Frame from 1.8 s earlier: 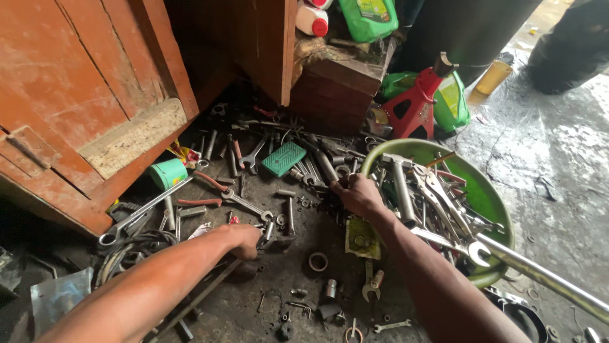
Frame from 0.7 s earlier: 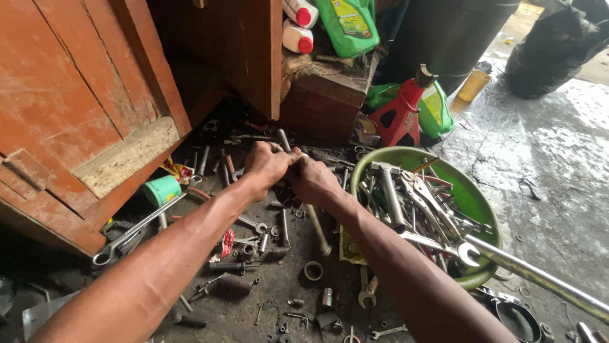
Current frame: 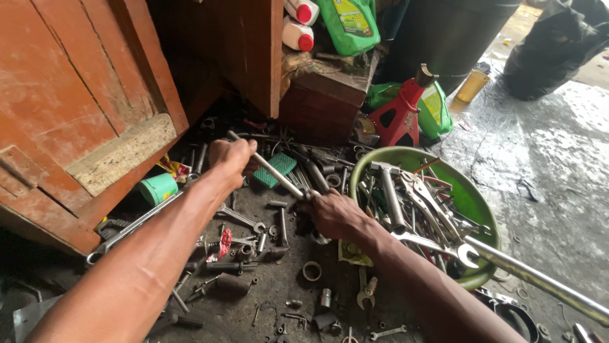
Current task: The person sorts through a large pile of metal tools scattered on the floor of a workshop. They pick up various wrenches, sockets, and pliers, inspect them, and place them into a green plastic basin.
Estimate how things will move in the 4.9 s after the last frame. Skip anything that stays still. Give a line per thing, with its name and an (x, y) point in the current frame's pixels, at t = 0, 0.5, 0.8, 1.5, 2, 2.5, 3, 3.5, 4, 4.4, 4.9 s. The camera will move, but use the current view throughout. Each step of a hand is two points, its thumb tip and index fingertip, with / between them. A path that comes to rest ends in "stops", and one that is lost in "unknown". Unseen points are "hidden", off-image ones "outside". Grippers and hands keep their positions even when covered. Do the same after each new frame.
long steel socket bar: (281, 179) (282, 185) (277, 155) (281, 176) (284, 191) (289, 204) (242, 180) (211, 173) (213, 175) (233, 160) (238, 169)
dark greasy rag: (307, 215) (324, 209) (313, 199) (316, 158) (278, 176) (280, 183) (298, 201) (268, 190) (270, 208) (279, 210) (284, 224)
left hand: (250, 146)/(251, 152) (271, 163)/(257, 184) (314, 194)/(322, 205) (315, 200)/(313, 167) (251, 140)/(269, 157) (273, 143)/(275, 156) (201, 149)/(211, 156) (232, 148)/(230, 165) (240, 155)/(235, 166) (261, 161)/(251, 167) (266, 171)/(250, 171)
right hand: (304, 206)/(313, 212) (324, 203)/(329, 212) (319, 194)/(320, 194) (329, 147)/(328, 147) (288, 162)/(282, 169) (273, 180)/(278, 182) (301, 207)/(309, 210) (274, 199)/(275, 183) (267, 202)/(280, 180) (280, 220)/(284, 216) (275, 237)/(276, 233)

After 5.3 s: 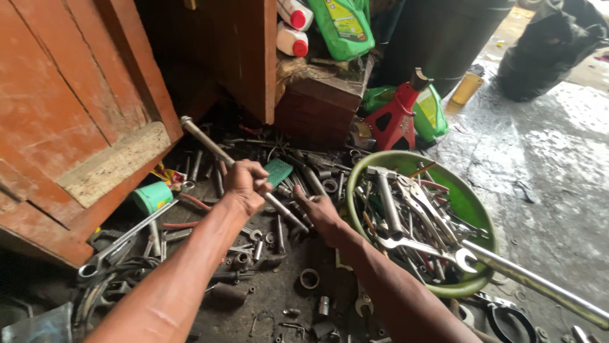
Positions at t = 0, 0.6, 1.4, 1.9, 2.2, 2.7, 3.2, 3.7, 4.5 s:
long steel socket bar: (245, 175) (229, 189) (352, 169) (400, 194) stops
dark greasy rag: (303, 217) (286, 233) (363, 204) (434, 171) (342, 188) (323, 200) (321, 204) (315, 167) (309, 196)
double open-end wrench: (251, 234) (251, 234) (251, 234) (251, 234) (251, 234) (251, 234) (254, 214) (271, 198) (285, 189)
left hand: (264, 173)/(250, 171) (256, 187)/(245, 189) (337, 165)/(338, 171) (286, 191)/(284, 184) (261, 216)/(264, 211) (225, 226)/(229, 224) (241, 228)/(249, 221) (257, 210)/(268, 203) (276, 186)/(271, 190)
right hand: (299, 190)/(299, 215) (283, 206)/(290, 223) (349, 201)/(358, 208) (422, 177)/(431, 181) (339, 196)/(349, 189) (320, 212)/(327, 200) (317, 214)/(326, 204) (293, 167)/(309, 178) (309, 192)/(313, 191)

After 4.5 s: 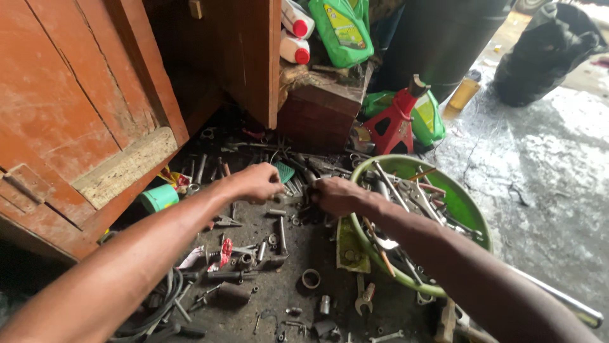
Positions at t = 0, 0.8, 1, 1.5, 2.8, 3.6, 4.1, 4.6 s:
dark greasy rag: (312, 200) (304, 197) (309, 196) (308, 190) (309, 159) (308, 164) (328, 173) (351, 146)
double open-end wrench: (290, 192) (290, 186) (288, 187) (288, 183) (306, 141) (293, 166) (309, 162) (264, 158)
left hand: (280, 190)/(276, 194) (271, 178)/(278, 179) (262, 182)/(268, 184) (260, 179)/(265, 184) (281, 158)/(278, 176) (290, 159)/(297, 168) (316, 165)/(318, 165) (279, 158)/(284, 160)
right hand: (312, 196)/(316, 195) (309, 194)/(310, 193) (312, 191)/(320, 192) (314, 189)/(317, 189) (313, 156)/(318, 156) (310, 165)/(310, 159) (328, 169)/(328, 172) (355, 146)/(348, 143)

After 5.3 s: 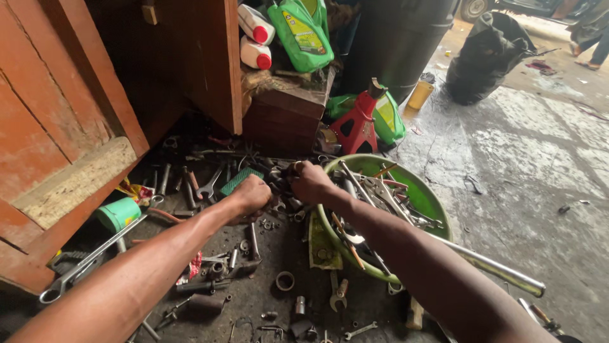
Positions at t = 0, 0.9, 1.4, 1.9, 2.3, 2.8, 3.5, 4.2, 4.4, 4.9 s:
dark greasy rag: (286, 186) (270, 198) (292, 180) (270, 189) (274, 181) (295, 169) (265, 197) (265, 183) (259, 179) (265, 169)
double open-end wrench: (276, 193) (265, 197) (267, 191) (265, 187) (270, 179) (259, 176) (273, 199) (265, 183) (257, 172) (255, 159)
left hand: (270, 196)/(274, 205) (252, 201)/(252, 205) (250, 199)/(253, 205) (256, 186)/(252, 197) (244, 194)/(252, 200) (237, 182)/(236, 185) (244, 171)/(241, 171) (259, 182)/(267, 186) (263, 171)/(267, 176) (259, 162)/(258, 168)
right hand: (290, 180)/(288, 176) (276, 210)/(267, 200) (295, 180)/(298, 172) (272, 188)/(279, 187) (279, 189)/(270, 176) (305, 163)/(305, 164) (257, 196)/(268, 193) (260, 191)/(261, 171) (259, 181)/(263, 160) (266, 182)/(264, 164)

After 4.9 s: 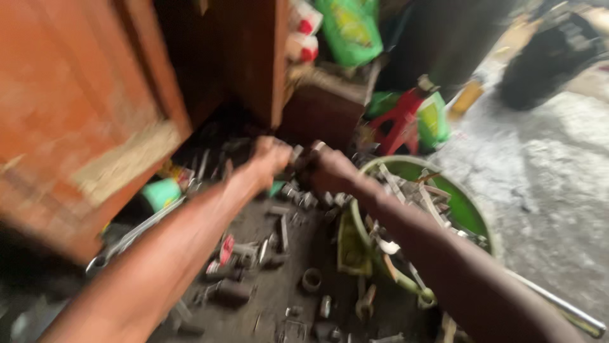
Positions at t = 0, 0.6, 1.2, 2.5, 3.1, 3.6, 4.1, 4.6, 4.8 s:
dark greasy rag: (304, 170) (299, 188) (350, 194) (312, 193) (316, 198) (309, 167) (289, 184) (331, 163) (296, 163)
double open-end wrench: (295, 158) (292, 168) (329, 156) (400, 204) (400, 204) (400, 204) hidden hidden hidden
red-handled long-nose pliers: (224, 221) (224, 221) (224, 221) (224, 221) (225, 173) (241, 123) (265, 174) (243, 190) (281, 194)
left hand: (298, 161)/(297, 167) (283, 162)/(282, 172) (316, 171)/(322, 174) (221, 205)/(222, 201) (214, 225)/(221, 212) (228, 196)/(236, 184) (258, 197)/(264, 187) (264, 190)/(259, 185) (285, 167)/(286, 161)
right hand: (305, 183)/(304, 164) (297, 188)/(295, 167) (348, 170)/(344, 187) (309, 197)/(316, 194) (311, 201)/(318, 201) (297, 169)/(313, 169) (286, 190)/(290, 186) (325, 148)/(323, 158) (293, 150)/(311, 141)

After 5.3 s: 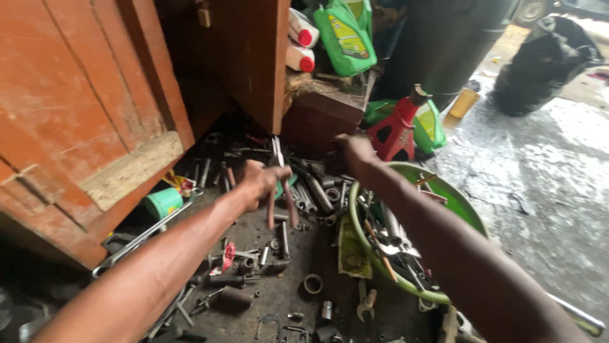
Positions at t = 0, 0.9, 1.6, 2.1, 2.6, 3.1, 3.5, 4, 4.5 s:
dark greasy rag: (337, 157) (297, 170) (304, 169) (315, 163) (303, 175) (365, 188) (428, 185) (367, 197) (362, 194)
red-handled long-nose pliers: (281, 183) (284, 172) (249, 163) (302, 165) (249, 144) (349, 180) (428, 212) stops
thin steel wrench: hidden hidden hidden hidden hidden hidden (343, 196) (343, 196) (311, 186)
left hand: (291, 171)/(283, 178) (285, 158)/(287, 171) (286, 140)/(280, 154) (292, 149)/(302, 172) (242, 138)/(249, 146) (338, 184)/(333, 194) (322, 210)/(321, 204) (318, 225)/(323, 223) (300, 177)/(295, 176)
right hand: (339, 139)/(331, 145) (295, 170)/(302, 143) (314, 154)/(303, 151) (310, 149)/(316, 139) (306, 178)/(303, 167) (360, 186)/(362, 192) (423, 187)/(421, 177) (364, 199)/(365, 196) (365, 200)/(363, 193)

